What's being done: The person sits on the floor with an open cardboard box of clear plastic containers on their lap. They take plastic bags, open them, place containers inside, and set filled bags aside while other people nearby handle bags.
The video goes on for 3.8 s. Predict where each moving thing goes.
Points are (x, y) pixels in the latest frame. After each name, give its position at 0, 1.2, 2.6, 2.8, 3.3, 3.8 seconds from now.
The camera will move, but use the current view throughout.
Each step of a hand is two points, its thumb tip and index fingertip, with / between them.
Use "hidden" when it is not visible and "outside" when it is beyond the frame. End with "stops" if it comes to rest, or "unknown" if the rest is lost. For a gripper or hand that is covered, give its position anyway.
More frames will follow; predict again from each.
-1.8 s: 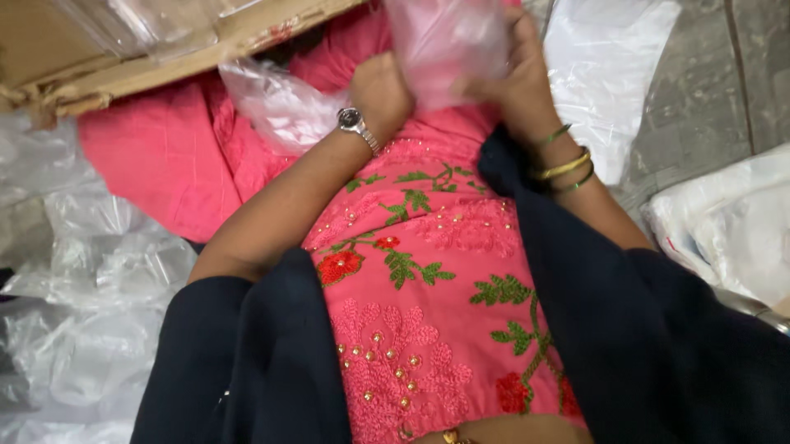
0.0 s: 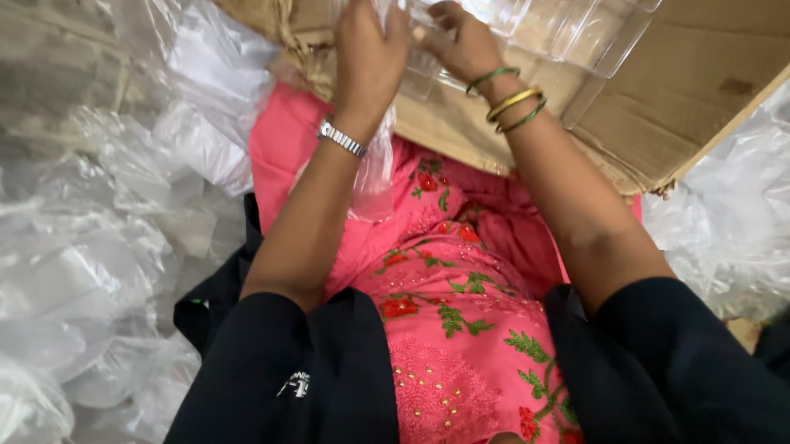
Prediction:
clear plastic bag: (373, 154) (422, 152) (498, 175) (497, 175) (460, 167) (451, 204)
left hand: (397, 5)/(379, 13) (435, 22)/(460, 30) (488, 104)/(489, 93) (482, 106)/(482, 75) (490, 109)/(483, 71) (486, 136)/(483, 114)
right hand: (417, 39)/(431, 16) (527, 48)/(530, 51) (539, 136)/(537, 133) (560, 121)/(530, 133) (510, 157)/(510, 147) (530, 144)/(527, 140)

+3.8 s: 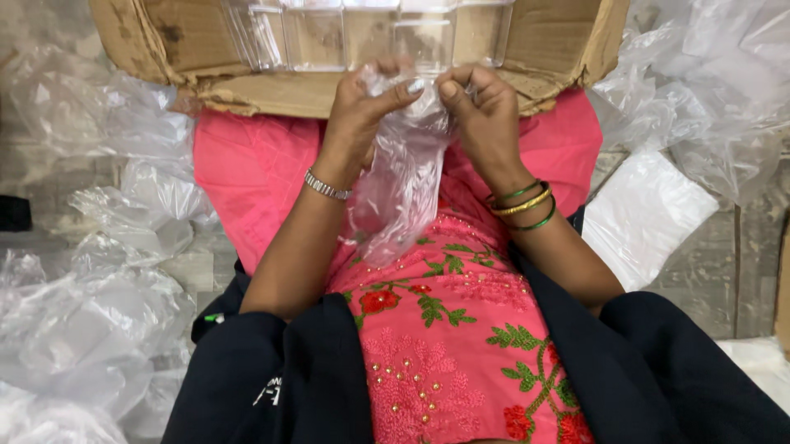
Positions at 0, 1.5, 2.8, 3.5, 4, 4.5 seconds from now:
clear plastic bag: (401, 166) (433, 91) (689, 108) hidden hidden hidden
clear plastic bag: hidden hidden (448, 134) (411, 97) outside outside
left hand: (406, 93)/(394, 74) (396, 7)/(407, 18) (455, 81)/(459, 59) (413, 64)/(420, 57) outside outside
right hand: (447, 83)/(444, 80) (482, 33)/(476, 20) (674, 105)/(690, 103) (487, 68)/(482, 66) outside unknown

